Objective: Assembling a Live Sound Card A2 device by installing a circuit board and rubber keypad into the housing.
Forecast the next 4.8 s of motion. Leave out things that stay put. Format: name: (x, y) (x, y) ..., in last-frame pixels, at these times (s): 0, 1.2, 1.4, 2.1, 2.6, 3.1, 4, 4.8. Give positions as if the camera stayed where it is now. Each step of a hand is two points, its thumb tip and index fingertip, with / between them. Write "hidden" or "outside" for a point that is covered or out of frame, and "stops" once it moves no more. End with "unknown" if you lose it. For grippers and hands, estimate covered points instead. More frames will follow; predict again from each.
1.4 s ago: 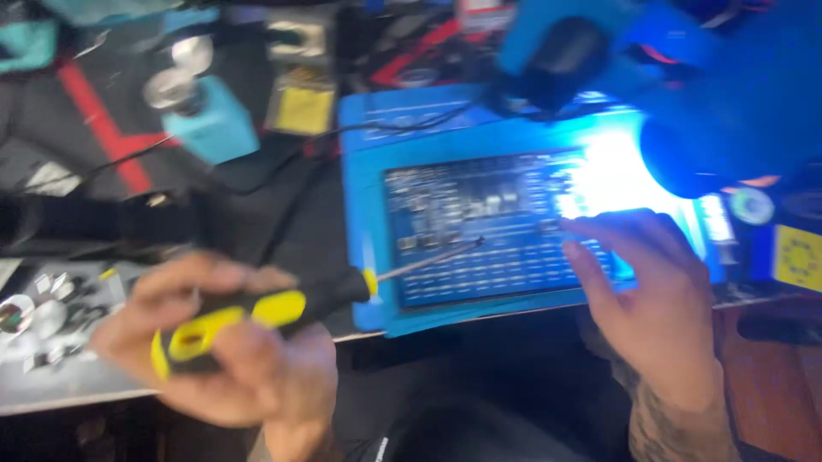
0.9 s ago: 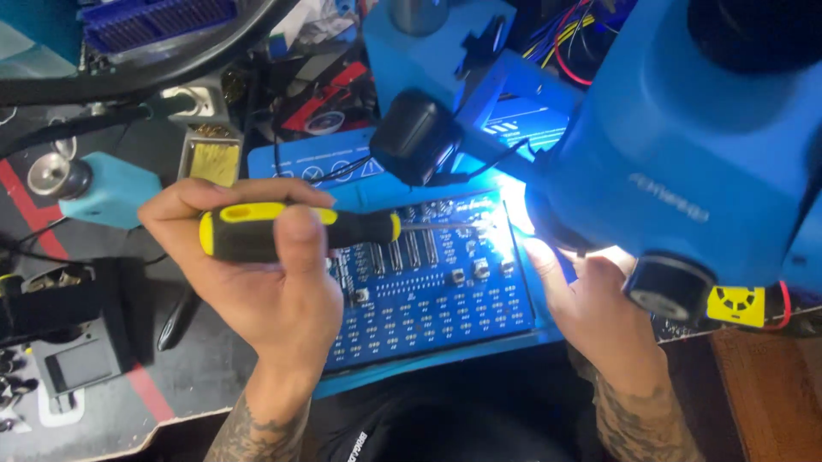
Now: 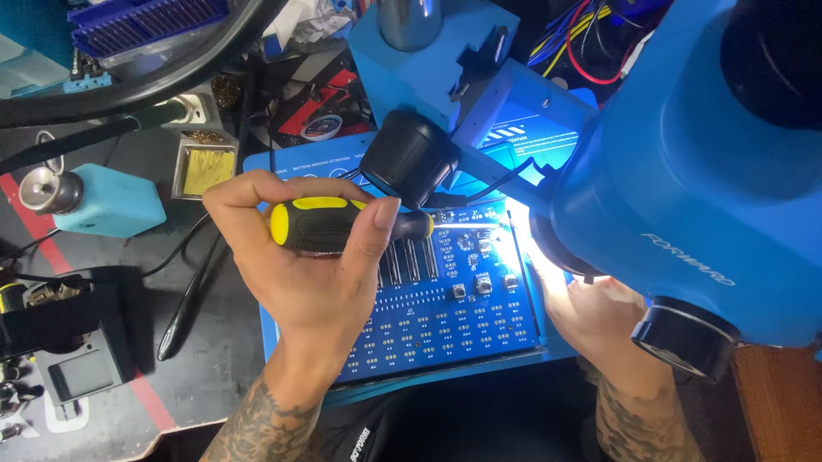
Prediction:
black and yellow screwdriver: (360, 226) (372, 239) (369, 241) (377, 253) (377, 256) (456, 273) (392, 206) (375, 287)
blue circuit board in black housing: (430, 289) (431, 292) (431, 292) (431, 296) (431, 295) (440, 317) (367, 333) (352, 321)
left hand: (389, 199)/(297, 201) (412, 222)/(307, 220) (411, 223)/(304, 214) (435, 249)/(317, 221) (438, 249)/(322, 227) (513, 286)/(453, 213) (423, 272)/(435, 223) (457, 319)/(407, 280)
right hand: (546, 264)/(559, 246) (551, 262)/(546, 246) (551, 261)/(549, 251) (564, 265)/(546, 236) (558, 262)/(550, 243) (551, 261)/(551, 243) (491, 298)/(475, 268) (463, 296)/(456, 273)

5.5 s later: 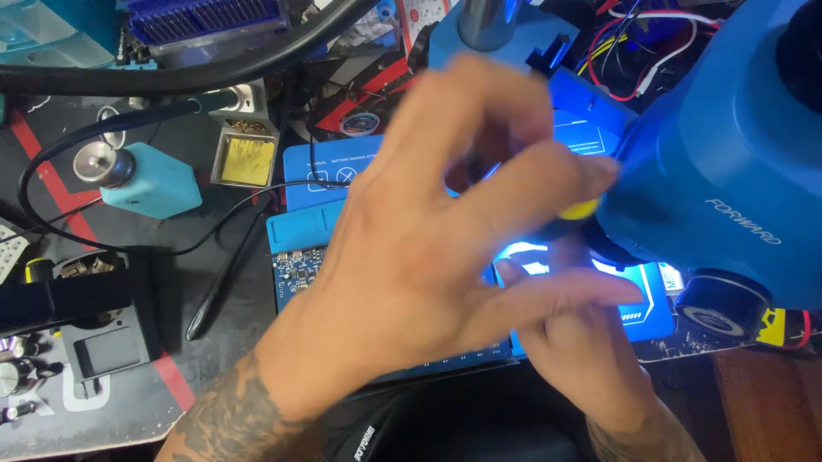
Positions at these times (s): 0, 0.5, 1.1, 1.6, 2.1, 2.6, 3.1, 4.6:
black and yellow screwdriver: (572, 216) (545, 220) (594, 215) (540, 205) (484, 195) (426, 185) outside outside
left hand: (614, 301)/(592, 179) (547, 248)/(566, 203) (557, 274)/(598, 187) (574, 281)/(623, 204) (590, 286)/(651, 161) (444, 252)/(389, 155) outside outside
right hand: (518, 295)/(514, 262) (512, 262)/(540, 205) (498, 266)/(505, 227) (497, 270)/(501, 224) (512, 246)/(501, 206) (493, 287)/(514, 217) (348, 381)/(339, 338) outside/(82, 449)

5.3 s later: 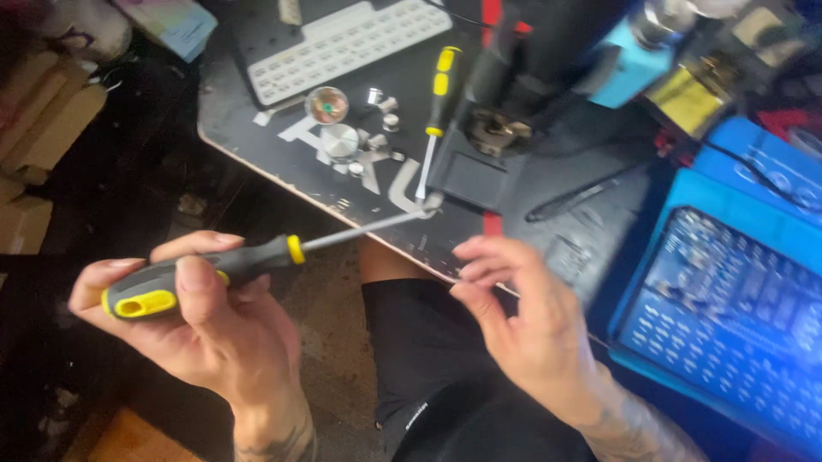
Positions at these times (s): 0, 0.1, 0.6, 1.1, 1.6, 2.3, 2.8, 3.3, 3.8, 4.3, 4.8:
black and yellow screwdriver: (244, 266) (295, 275) (569, 317) (742, 375) outside (712, 404) outside outside outside outside outside
left hand: (184, 266)/(143, 278) (241, 274)/(198, 275) (574, 312)/(492, 274) (786, 379)/(674, 309) outside/(771, 410) outside outside outside outside outside outside
right hand: (456, 287)/(471, 247) (497, 285)/(521, 237) (776, 366)/(796, 362) outside outside (709, 383)/(711, 312) (774, 396)/(814, 319) (777, 382)/(788, 342) (746, 375)/(763, 336) (770, 392)/(811, 351) (752, 385)/(772, 326)

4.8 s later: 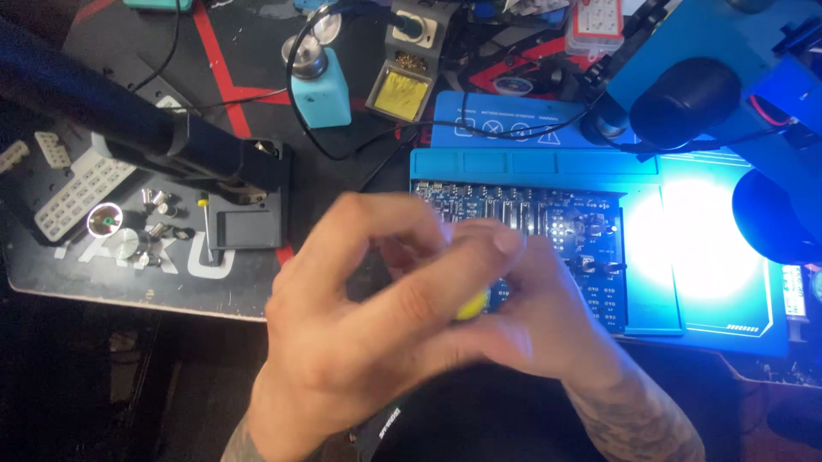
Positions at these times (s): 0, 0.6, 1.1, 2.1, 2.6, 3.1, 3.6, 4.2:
black and yellow screwdriver: (473, 303) (458, 271) (335, 271) hidden hidden (442, 203) stops
left hand: (510, 330)/(496, 242) (492, 326)/(499, 188) (348, 306)/(295, 335) (294, 394)/(272, 382) (262, 396)/(251, 403) (200, 331)/(171, 326) (302, 267)/(271, 252) (563, 274)/(519, 201)
right hand: (436, 306)/(427, 251) (446, 301)/(435, 265) (431, 368)/(440, 304) outside outside (287, 426)/(271, 391) (548, 368)/(559, 343) (682, 283)/(754, 210)

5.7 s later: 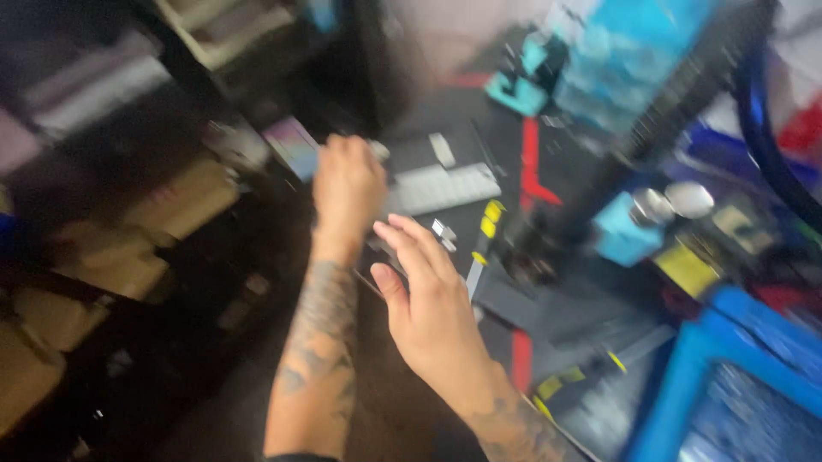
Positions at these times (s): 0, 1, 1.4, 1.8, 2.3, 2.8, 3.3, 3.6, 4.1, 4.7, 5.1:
white rubber button strip: (442, 149) (397, 148) (479, 272) outside outside outside outside outside outside outside outside
white rubber button strip: hidden (382, 168) (397, 153) outside outside outside outside outside outside outside outside
white rubber button strip: (378, 151) hidden hidden outside outside stops
left hand: (370, 159)/(361, 152) (370, 164)/(375, 163) (399, 155)/(387, 150) outside outside outside outside outside outside outside outside
right hand: (377, 267)/(379, 228) (409, 161)/(407, 145) (480, 292)/(489, 271) outside outside outside outside outside outside outside outside

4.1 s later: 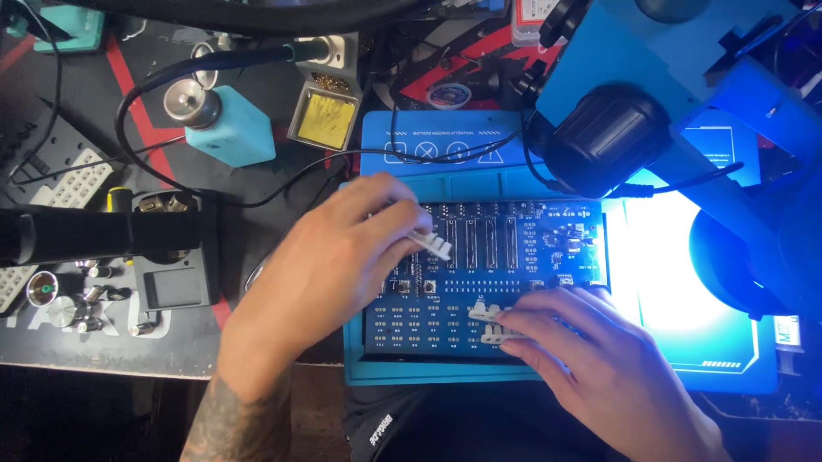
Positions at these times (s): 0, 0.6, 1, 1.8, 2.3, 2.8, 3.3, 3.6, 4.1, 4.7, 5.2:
white rubber button strip: (429, 241) (418, 256) (419, 257) (416, 256) (415, 256) (426, 256) stops
white rubber button strip: (489, 313) (490, 315) (488, 314) (484, 313) (472, 313) (475, 311) (475, 310) (476, 310) (475, 310) (475, 310) (483, 310)
left hand: (419, 248)/(421, 222) (414, 278)/(417, 238) (421, 263)/(422, 241) (407, 248)/(401, 236) (394, 247)/(397, 234) (411, 248)/(412, 232) (410, 247)/(411, 235) (414, 246)/(412, 236) (411, 247)/(411, 234) (408, 246)/(409, 236) (431, 267)/(419, 235)
right hand: (512, 359)/(508, 324) (513, 356)/(514, 323) (511, 357)/(513, 322) (508, 352)/(509, 321) (499, 350)/(492, 325) (499, 343)/(496, 315) (499, 343)/(496, 316) (499, 344)/(496, 317) (499, 344)/(496, 317) (498, 345)/(495, 318) (519, 345)/(512, 311)

